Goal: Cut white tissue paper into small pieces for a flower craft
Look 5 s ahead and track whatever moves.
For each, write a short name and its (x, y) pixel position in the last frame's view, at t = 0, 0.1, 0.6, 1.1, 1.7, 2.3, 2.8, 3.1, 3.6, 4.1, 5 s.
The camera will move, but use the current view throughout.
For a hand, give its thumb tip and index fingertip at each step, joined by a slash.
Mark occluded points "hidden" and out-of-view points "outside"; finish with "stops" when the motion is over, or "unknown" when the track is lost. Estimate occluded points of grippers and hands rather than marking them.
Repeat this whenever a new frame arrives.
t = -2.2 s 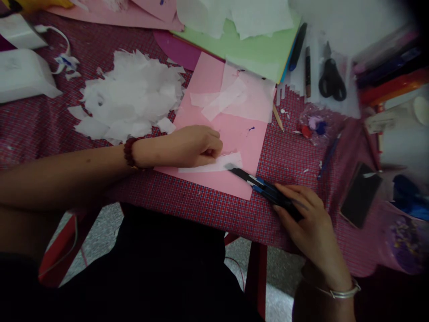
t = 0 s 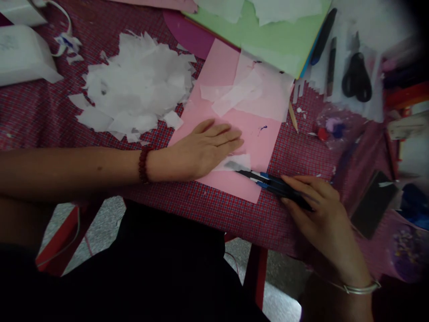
blue and black utility knife: (271, 183) (272, 181) (271, 177) (266, 177) (266, 192) (263, 193) (264, 192) (268, 195) (264, 192) (265, 194) (265, 202)
white tissue paper strip: (229, 164) (229, 163) (230, 166) (226, 164) (212, 163) (211, 162) (215, 162) (222, 166) (227, 169) (242, 172) (239, 174)
left hand: (221, 153)/(242, 144) (221, 153)/(241, 144) (227, 162)/(242, 145) (229, 185)/(246, 146) (234, 150)/(238, 156) (232, 158)/(231, 163) (239, 159)/(238, 167) (247, 169)/(247, 177) (263, 170)/(264, 160) (243, 171)/(257, 159) (244, 166)/(257, 159)
right hand: (286, 196)/(280, 175) (284, 192)/(276, 172) (287, 188)/(277, 168) (280, 187)/(271, 171) (280, 204)/(278, 190) (277, 208)/(276, 193) (279, 207)/(277, 191) (278, 207)/(276, 191) (272, 203)/(270, 186) (275, 208)/(272, 188) (275, 219)/(276, 201)

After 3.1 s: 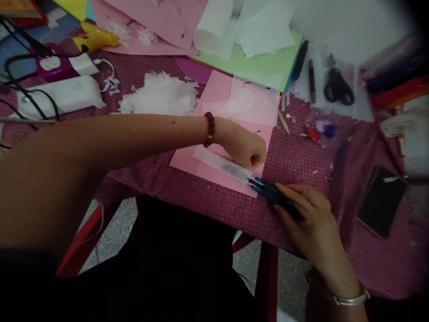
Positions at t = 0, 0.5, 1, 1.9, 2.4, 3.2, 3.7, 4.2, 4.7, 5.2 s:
blue and black utility knife: (266, 190) (263, 187) (264, 190) (265, 198) (263, 192) (257, 187) (253, 192) (254, 190) (250, 183) (249, 182)
white tissue paper strip: (223, 165) (228, 168) (242, 170) (239, 172) (239, 171) (236, 168) (234, 169) stops
left hand: (244, 165)/(244, 172) (258, 165)/(260, 159) (241, 168)/(254, 158) (241, 163)/(254, 158) (243, 165)/(254, 158) (248, 167)/(261, 151) (248, 165)/(261, 151) (225, 151)/(236, 140) (227, 151)/(236, 140) (230, 159)/(244, 143)
right hand: (278, 201)/(272, 184) (272, 198)/(267, 180) (275, 202)/(269, 183) (277, 214)/(274, 194) (271, 203)/(267, 184) (265, 198)/(259, 179) (264, 207)/(258, 188) (264, 205)/(260, 187) (256, 194)/(251, 179) (254, 192)/(249, 177)

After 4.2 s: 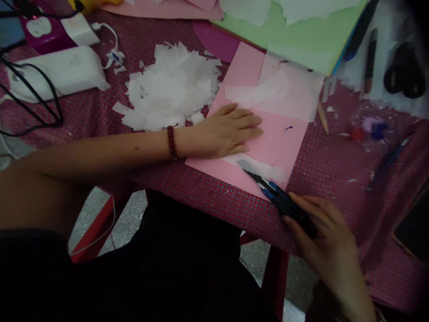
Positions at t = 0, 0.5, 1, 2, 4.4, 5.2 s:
blue and black utility knife: (277, 196) (272, 188) (271, 187) (266, 188) (332, 209) (332, 209)
white tissue paper strip: (255, 166) (254, 166) (253, 167) (252, 168) (264, 84) (271, 123)
left hand: (250, 150)/(261, 137) (251, 151)/(261, 136) (252, 159)/(270, 140) (249, 158)/(268, 144) (280, 80)/(273, 88) (272, 123)/(256, 129)
right hand: (287, 214)/(285, 194) (280, 201)/(276, 184) (278, 200)/(274, 182) (274, 202)/(270, 183) (318, 208)/(308, 184) (303, 108)/(303, 115)

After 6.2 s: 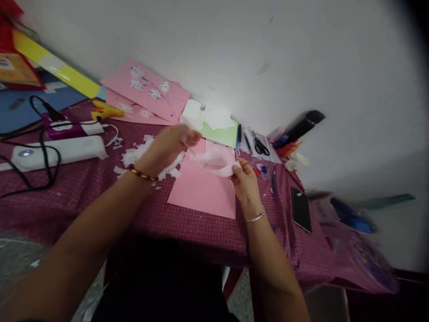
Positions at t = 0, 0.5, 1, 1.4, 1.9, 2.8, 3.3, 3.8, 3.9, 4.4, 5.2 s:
black-handled scissors: (260, 146) (260, 146) (260, 146) (260, 146) (258, 145) (244, 185) (233, 178) (218, 172) (211, 173) (199, 177) (194, 177)
white tissue paper strip: (213, 165) (215, 171) (207, 177) (201, 175) (202, 158) (199, 146) (194, 154) (172, 152) (163, 155) (149, 150) (149, 147)
white tissue paper strip: hidden hidden (220, 184) (210, 195) stops
left hand: (192, 133)/(189, 137) (214, 171)/(205, 176) (215, 175)/(212, 183) (212, 172)/(206, 171) (208, 156)/(205, 160) (204, 148)/(208, 146) (201, 157)/(207, 153) (176, 148)/(178, 149) (164, 151)/(163, 157) (143, 144)/(141, 151) (145, 147)/(143, 155)
right hand: (232, 166)/(235, 160) (219, 175)/(224, 166) (219, 180)/(221, 169) (230, 181)/(230, 167) (263, 137)/(263, 135) (242, 179)/(232, 172) (231, 172)/(220, 169) (214, 166)/(205, 165) (205, 166)/(197, 166) (192, 167)/(184, 173) (185, 166)/(179, 176)

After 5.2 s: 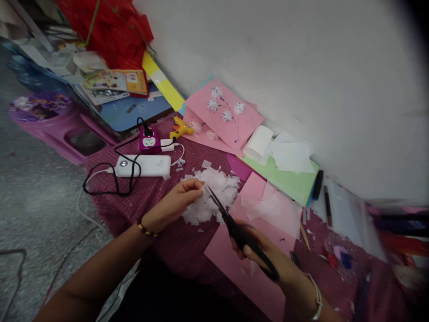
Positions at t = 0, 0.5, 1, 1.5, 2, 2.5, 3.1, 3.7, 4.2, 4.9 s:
black-handled scissors: (241, 235) (238, 234) (242, 230) (238, 232) (236, 228) (236, 234) (233, 235) (231, 241) (228, 231) (249, 244)
white tissue paper strip: (208, 191) (207, 192) (205, 187) (210, 193) (207, 192) (203, 182) (201, 182) (204, 187) (204, 186) (214, 186)
left hand: (205, 193)/(200, 196) (207, 196)/(200, 197) (203, 190)/(195, 191) (213, 190)/(205, 191) (212, 185)/(206, 189) (203, 185)/(199, 181) (198, 186)/(200, 171) (209, 193)/(208, 176) (209, 194)/(210, 177) (221, 195)/(217, 193)
right hand: (243, 251)/(229, 240) (239, 246)/(231, 245) (248, 242)/(229, 226) (241, 241)/(225, 226) (235, 235)/(229, 229) (242, 245)/(229, 232) (237, 243)/(227, 231) (234, 250)/(224, 238) (232, 238)/(222, 230) (275, 249)/(231, 236)

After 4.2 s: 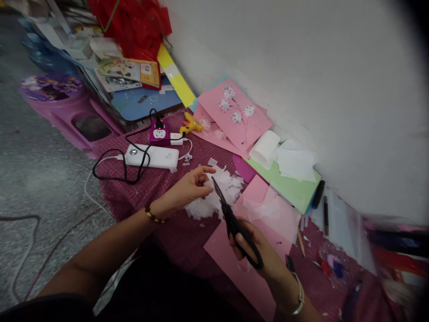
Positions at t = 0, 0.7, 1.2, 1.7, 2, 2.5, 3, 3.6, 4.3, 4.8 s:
black-handled scissors: (235, 225) (251, 231) (330, 283) (359, 315) (300, 297) (254, 251) (241, 234) (236, 238) (234, 235) (238, 232)
white tissue paper strip: (210, 182) (222, 183) hidden hidden hidden hidden hidden hidden hidden hidden
white tissue paper strip: (244, 267) (244, 267) (244, 267) (270, 271) (257, 234) (224, 213) (211, 202) (203, 194) (209, 194) (209, 186)
left hand: (215, 190)/(217, 174) (228, 192)/(224, 189) (239, 217)/(241, 207) (270, 267)/(256, 260) (256, 242)/(233, 233) (222, 216)/(205, 214) (210, 200)/(197, 203) (202, 190)/(190, 192) (212, 197)/(197, 197) (207, 187)/(198, 189)
right hand: (235, 234)/(224, 226) (277, 248)/(234, 232) (350, 310)/(312, 271) outside/(329, 288) outside/(283, 288) (267, 278)/(237, 255) (244, 247)/(226, 231) (242, 255)/(222, 241) (234, 247)/(223, 236) (243, 245)/(228, 239)

